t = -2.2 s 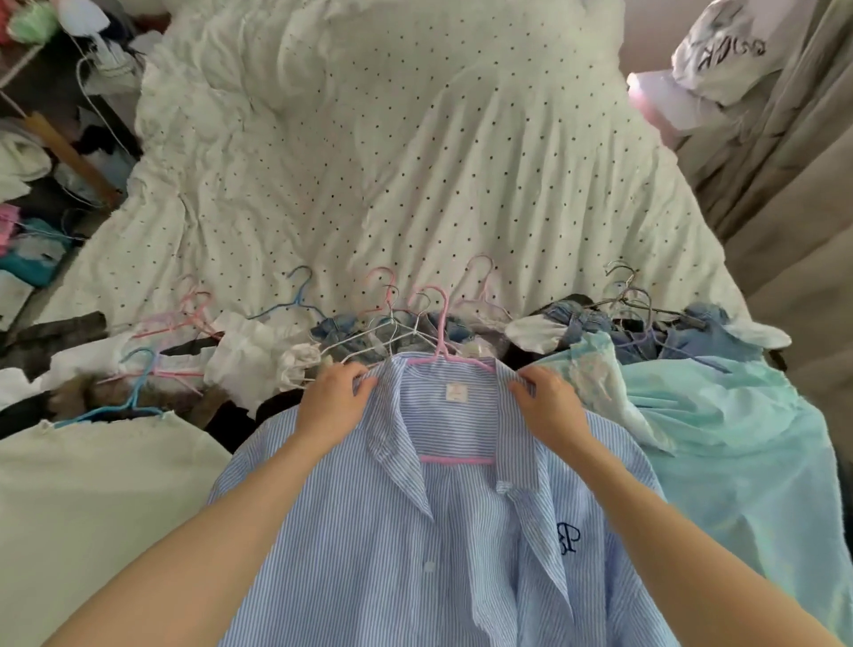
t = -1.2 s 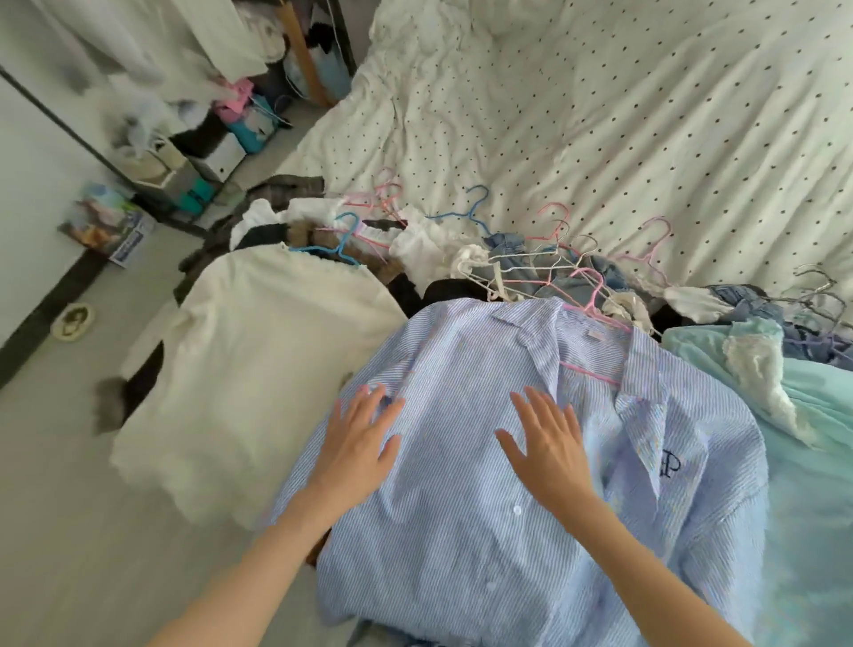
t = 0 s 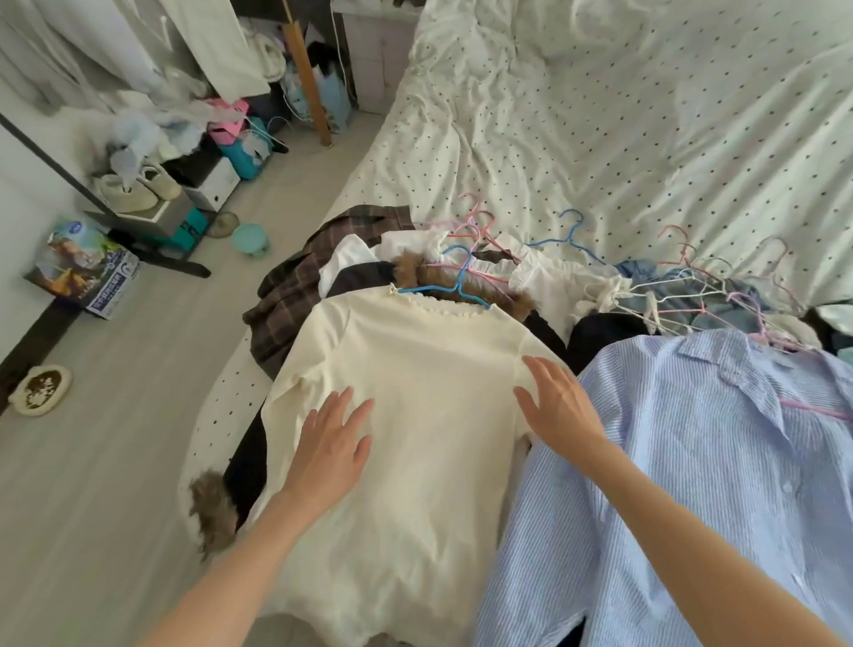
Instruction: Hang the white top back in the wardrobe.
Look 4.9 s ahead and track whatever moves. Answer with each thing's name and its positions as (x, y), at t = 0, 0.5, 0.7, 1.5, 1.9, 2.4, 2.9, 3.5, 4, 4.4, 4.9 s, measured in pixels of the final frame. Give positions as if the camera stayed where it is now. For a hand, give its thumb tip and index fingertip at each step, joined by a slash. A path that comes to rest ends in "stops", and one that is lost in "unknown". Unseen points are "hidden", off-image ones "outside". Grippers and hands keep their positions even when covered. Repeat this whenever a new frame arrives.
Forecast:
white long-sleeved top on blue hanger: (407, 454) (407, 454) (414, 415) (400, 442) (366, 562) outside hidden hidden hidden hidden hidden
left hand: (364, 435)/(366, 399) (367, 304)/(364, 281) (370, 287)/(366, 287) (349, 314)/(341, 314) (390, 419)/(380, 415) outside unknown
right hand: (516, 385)/(526, 352) (503, 321)/(518, 308) (502, 319)/(515, 317) (530, 379)/(531, 388) outside unknown

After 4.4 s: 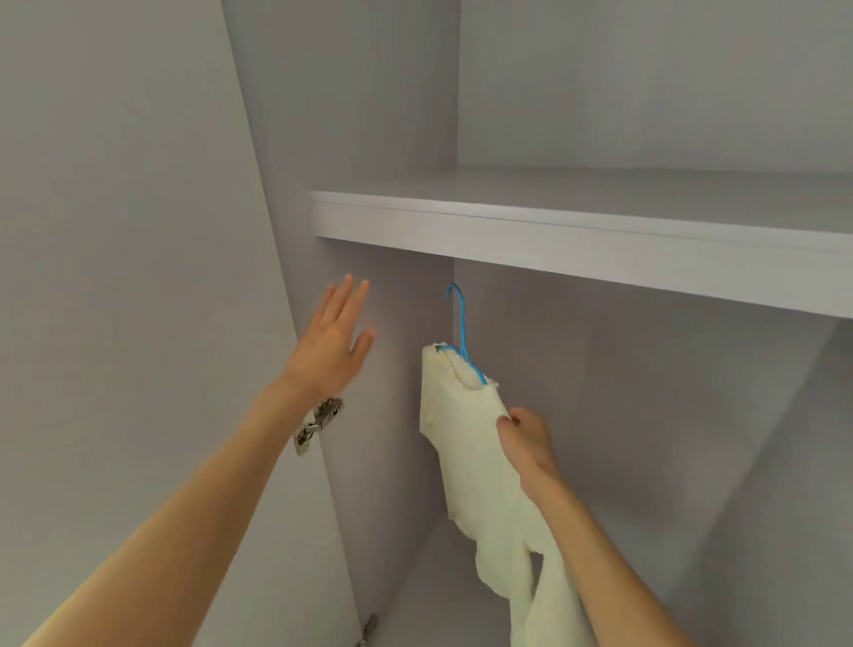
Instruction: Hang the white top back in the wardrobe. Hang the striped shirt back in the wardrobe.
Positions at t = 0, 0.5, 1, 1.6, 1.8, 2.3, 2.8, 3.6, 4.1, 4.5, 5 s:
white long-sleeved top on blue hanger: (493, 487) (418, 416) (405, 413) (389, 387) (399, 390) stops
left hand: (369, 326)/(360, 277) (366, 215)/(361, 176) (365, 217)/(359, 175) (367, 227)/(358, 177) (342, 270)/(341, 215) (157, 628)/(136, 568) unknown
right hand: (510, 430)/(511, 430) (435, 316)/(426, 313) (408, 317)/(397, 324) (364, 314)/(377, 314) (359, 325)/(377, 300) (218, 550)/(222, 486) unknown

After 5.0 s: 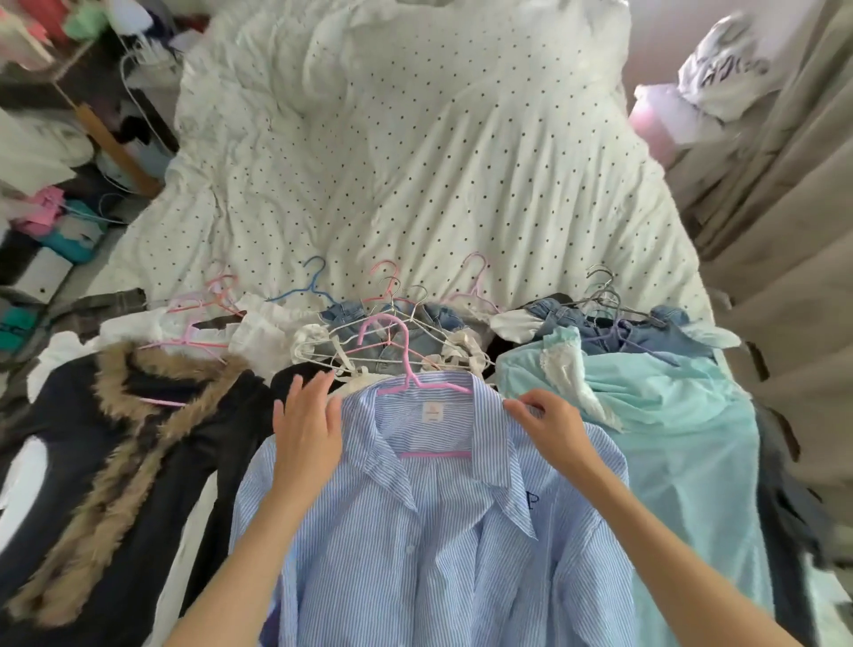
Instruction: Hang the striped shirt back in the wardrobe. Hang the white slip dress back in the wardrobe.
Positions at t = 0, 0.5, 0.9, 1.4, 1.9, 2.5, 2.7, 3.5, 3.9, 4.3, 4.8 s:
blue striped shirt on pink hanger: (433, 554) outside outside hidden hidden hidden hidden hidden hidden hidden hidden
left hand: (332, 397)/(333, 378) (447, 538)/(432, 559) outside unknown
right hand: (504, 398)/(514, 415) outside unknown

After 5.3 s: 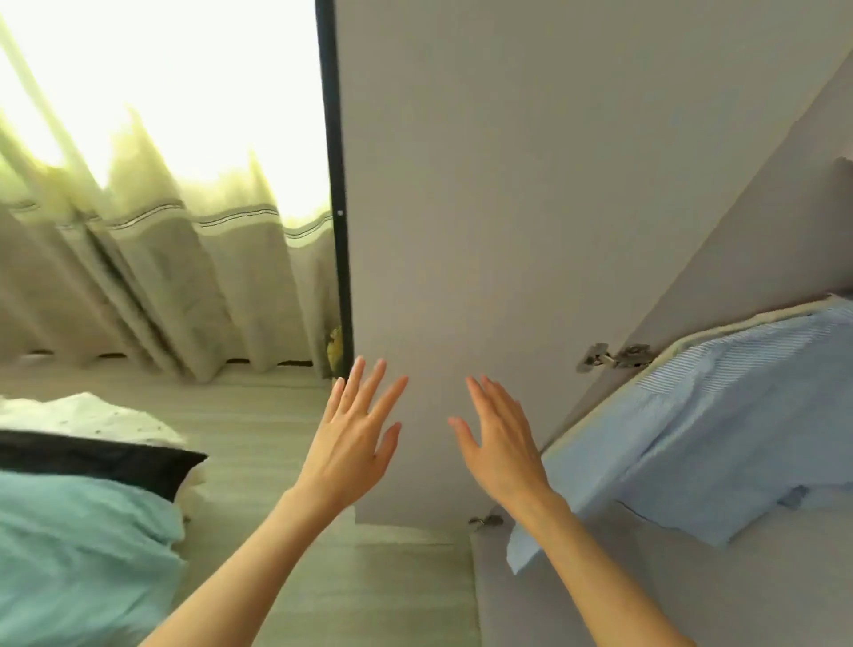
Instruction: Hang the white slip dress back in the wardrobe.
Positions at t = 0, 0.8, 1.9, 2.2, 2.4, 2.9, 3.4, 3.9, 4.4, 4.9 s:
white lace slip dress on white hanger: hidden outside outside outside outside outside outside outside outside (172, 599)
left hand: (398, 421)/(401, 377) outside outside outside outside outside unknown
right hand: (455, 410)/(471, 365) outside outside outside outside outside outside outside outside (240, 438)/(236, 453)

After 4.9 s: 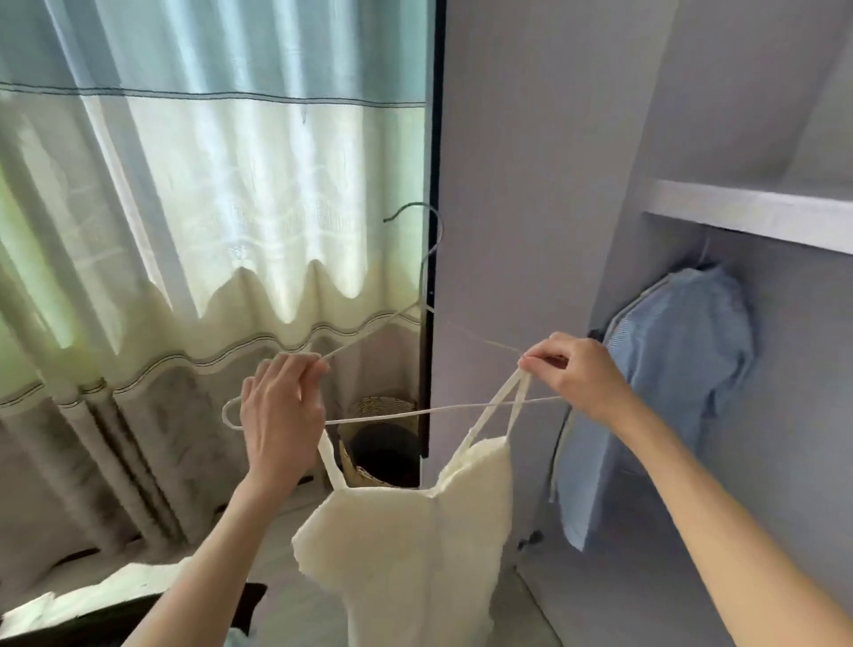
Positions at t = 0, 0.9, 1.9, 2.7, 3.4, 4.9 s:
white lace slip dress on white hanger: (420, 574) (633, 534) (699, 460) (715, 515) (800, 520) (800, 520)
left hand: (316, 367)/(320, 369) (634, 321)/(629, 331) (747, 212)/(758, 188) (738, 239)/(753, 205) (606, 523)/(611, 517) (605, 636)/(614, 621)
right hand: (517, 360)/(517, 367) (803, 402)/(807, 407) outside/(841, 352) (809, 349)/(813, 350) (663, 581)/(682, 588) (623, 640)/(631, 634)

